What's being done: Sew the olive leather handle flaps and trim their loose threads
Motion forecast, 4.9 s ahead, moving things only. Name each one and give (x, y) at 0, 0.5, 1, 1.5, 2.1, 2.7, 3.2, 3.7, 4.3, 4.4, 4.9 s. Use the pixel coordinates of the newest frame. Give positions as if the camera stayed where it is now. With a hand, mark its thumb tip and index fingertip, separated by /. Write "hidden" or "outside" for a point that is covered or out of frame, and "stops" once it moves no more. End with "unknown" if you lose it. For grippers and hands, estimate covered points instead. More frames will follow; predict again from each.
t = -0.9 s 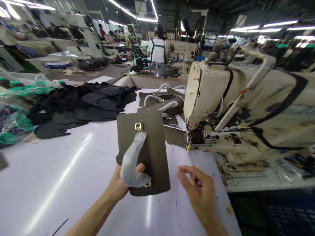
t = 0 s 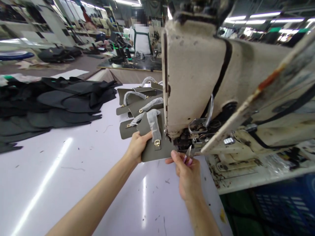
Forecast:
olive leather flap with wrapped handle: (156, 136) (156, 135) (156, 134) (149, 130) (136, 141) (127, 170) (137, 169) (150, 164) stops
pink thread snips: (188, 156) (188, 156) (184, 161) (179, 157) (182, 159) (185, 166) (190, 158) (185, 175) (157, 150) (157, 149) (152, 169)
olive leather flap with wrapped handle: (157, 139) (157, 139) (157, 139) (157, 139) (157, 139) (157, 139) (157, 139) (151, 132) (133, 136) (133, 136) (130, 81)
left hand: (158, 134)/(156, 130) (158, 132)/(155, 129) (157, 132)/(155, 129) (153, 132)/(151, 127) (146, 146)/(142, 140) (151, 170)/(147, 168) (171, 179)/(171, 190) (156, 136)/(159, 132) (134, 136)/(139, 131) (134, 137)/(139, 132) (138, 93)/(145, 82)
right hand: (174, 151)/(168, 161) (174, 150)/(168, 160) (171, 151)/(168, 164) (168, 148)/(164, 159) (172, 151)/(174, 167) (176, 160)/(179, 177) (178, 152)/(179, 165) (174, 168)/(168, 170) (160, 143)/(151, 143) (160, 142)/(152, 141) (157, 158)/(147, 161)

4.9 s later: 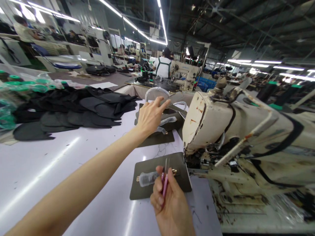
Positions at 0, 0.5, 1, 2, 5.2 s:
olive leather flap with wrapped handle: (157, 176) (157, 176) (158, 179) (158, 180) (142, 162)
pink thread snips: (165, 178) (204, 188) (205, 188) (204, 196) (191, 173)
olive leather flap with wrapped handle: (158, 104) (172, 112) stops
left hand: (162, 113)/(169, 106) (191, 226)/(192, 221) (179, 192)/(181, 204) (181, 191)/(181, 208) unknown
right hand: (171, 169)/(161, 170) (197, 182)/(193, 181) (192, 184)/(187, 184) (188, 190)/(186, 183) (183, 163)/(172, 167)

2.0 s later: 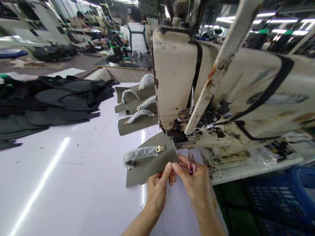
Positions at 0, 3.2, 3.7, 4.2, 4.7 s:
olive leather flap with wrapped handle: (150, 160) (129, 148) (123, 162) (140, 184) (171, 183)
pink thread snips: (191, 165) (178, 148) (177, 147) (180, 148) (186, 150)
right hand: (175, 163)/(174, 157) (169, 141)/(159, 146) (166, 139)/(160, 147) (167, 142)/(164, 151) (171, 150)/(169, 155)

